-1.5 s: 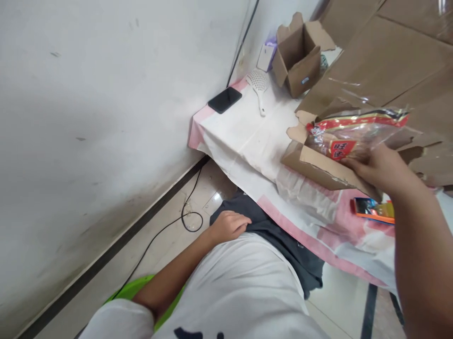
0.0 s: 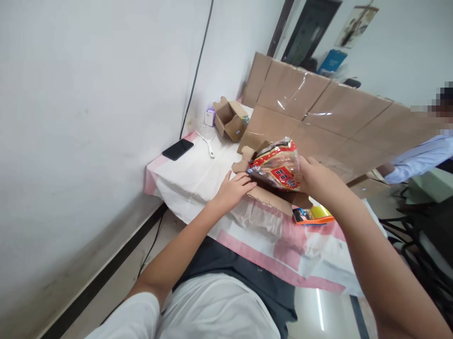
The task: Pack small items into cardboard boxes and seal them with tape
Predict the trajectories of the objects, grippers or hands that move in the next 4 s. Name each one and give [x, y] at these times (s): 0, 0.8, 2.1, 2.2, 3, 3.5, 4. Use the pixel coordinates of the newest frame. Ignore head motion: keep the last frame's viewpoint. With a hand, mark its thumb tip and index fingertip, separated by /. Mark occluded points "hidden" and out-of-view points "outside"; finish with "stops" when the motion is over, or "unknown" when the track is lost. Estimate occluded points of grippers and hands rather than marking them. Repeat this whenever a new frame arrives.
red and clear rice cracker bag: [277, 167] [378, 209] [329, 217] [329, 217] [329, 217] [326, 215] [324, 215]
small brown cardboard box: [273, 191] [252, 195] [256, 163] [260, 165] [265, 173] [242, 171] [242, 174]
left hand: [245, 188]/[255, 185] [248, 196]/[240, 188] [272, 167]/[278, 170] [278, 163]/[281, 169] [271, 159]/[275, 144] [256, 142]/[268, 138] [241, 148]/[244, 147]
right hand: [295, 173]/[292, 165] [350, 217]/[364, 216] [321, 225]/[329, 223] stops

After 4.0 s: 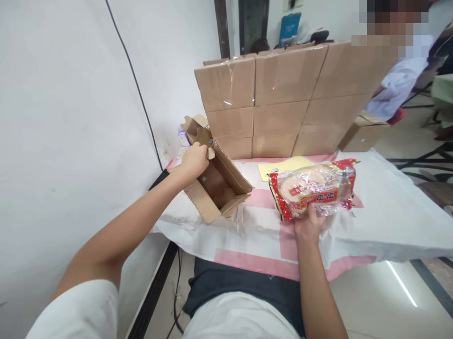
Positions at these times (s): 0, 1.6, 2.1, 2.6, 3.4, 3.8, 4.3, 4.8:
red and clear rice cracker bag: [313, 189] [325, 194] [340, 200] [340, 197] [334, 199] [336, 199] [323, 200] [319, 199]
small brown cardboard box: [216, 182] hidden hidden [178, 185] [200, 185] stops
small blue and white sticker: hidden hidden [250, 188] [250, 188] [248, 190] [249, 190] [262, 180] [276, 172]
right hand: [309, 202]/[321, 196] [321, 205]/[326, 201] [335, 208]/[337, 204] [333, 208]/[335, 202] [333, 210]/[334, 205] [334, 209]/[335, 204] [333, 209]/[331, 204] [332, 210]/[331, 205]

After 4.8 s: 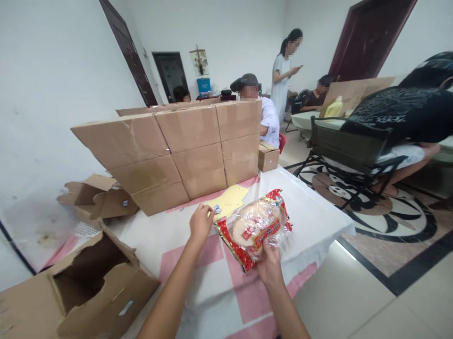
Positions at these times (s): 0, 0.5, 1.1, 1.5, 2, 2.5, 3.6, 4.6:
red and clear rice cracker bag: [255, 227] [255, 222] [82, 242] [98, 234] [137, 230] [150, 261] [157, 241] [157, 241]
small brown cardboard box: [96, 287] [96, 287] [92, 302] [128, 281] [155, 273] [160, 269] [159, 247] [153, 250]
orange tape dispenser with yellow roll: [225, 236] [225, 236] [225, 236] [225, 236] [225, 236] [225, 236] [241, 233] [242, 240]
right hand: [265, 237]/[265, 229] [260, 234]/[263, 223] [113, 248]/[105, 228] [117, 241]/[121, 227] [141, 228]/[140, 220] [135, 267]/[139, 257] [250, 225]/[251, 219] [251, 219]/[244, 232]

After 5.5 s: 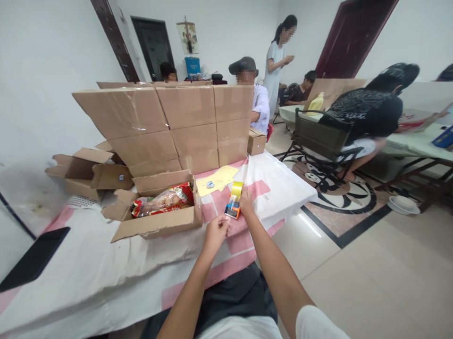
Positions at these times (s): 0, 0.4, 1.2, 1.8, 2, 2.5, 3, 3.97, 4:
strip of clear tape: [228, 218] [228, 223] [228, 226] [227, 228] [229, 228] [230, 226] [228, 218] [227, 228] [227, 228]
left hand: [232, 221]/[230, 222] [229, 225]/[229, 227] [228, 231]/[228, 234] [228, 236]/[228, 237] [229, 235]/[223, 225] [232, 235]/[232, 239] [229, 236]/[229, 237] [225, 243]/[221, 235] [226, 243]/[221, 235]
right hand: [244, 184]/[238, 194] [244, 183]/[239, 194] [244, 182]/[239, 192] [243, 182]/[238, 192] [239, 183]/[237, 192] [231, 187]/[231, 191] stops

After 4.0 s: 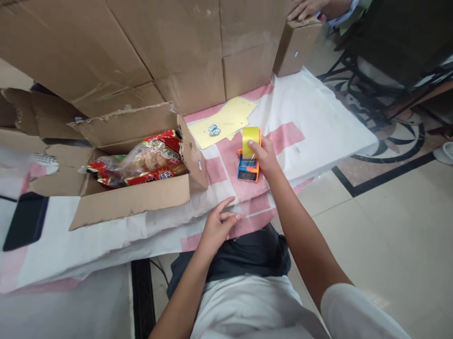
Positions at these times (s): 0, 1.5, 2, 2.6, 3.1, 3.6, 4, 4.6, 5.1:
orange tape dispenser with yellow roll: [250, 153] [257, 158] [256, 177] [259, 183] [314, 207] [304, 225] [254, 220] [304, 154] [260, 144]
strip of clear tape: [242, 196] [237, 209] [232, 230] [233, 231] [229, 306] [219, 328] [214, 271] [164, 272] [137, 275]
left hand: [241, 214]/[233, 198] [234, 213]/[227, 221] [232, 229]/[221, 228] [237, 244]/[223, 237] [231, 304]/[212, 286] [215, 319]/[198, 298] [222, 277]/[209, 268] [158, 273]/[156, 268] [118, 278]/[129, 264]
right hand: [248, 140]/[247, 144] [266, 142]/[254, 148] [287, 147]/[267, 151] [279, 152]/[266, 159] [427, 184]/[346, 178] [409, 216]/[332, 192] [288, 191]/[265, 196] [362, 138]/[332, 138] [278, 144]/[274, 151]

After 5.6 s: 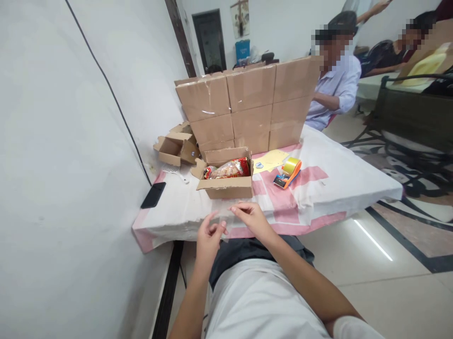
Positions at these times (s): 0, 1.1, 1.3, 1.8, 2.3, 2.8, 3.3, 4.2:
strip of clear tape: [226, 217] [252, 181] [252, 173] [253, 162] [254, 152] [247, 156] [248, 153] [233, 158]
left hand: [225, 219]/[219, 211] [217, 191]/[210, 171] [214, 188]/[210, 171] [212, 173]/[202, 162] [212, 170]/[206, 156] [222, 170]/[231, 164] [251, 175]/[244, 164] [229, 161]/[233, 166]
right hand: [230, 207]/[229, 213] [249, 168]/[248, 173] [244, 166]/[243, 172] [245, 160]/[248, 164] [258, 146]/[259, 151] [248, 152]/[248, 156] [248, 151]/[249, 152] [238, 151]/[237, 149]

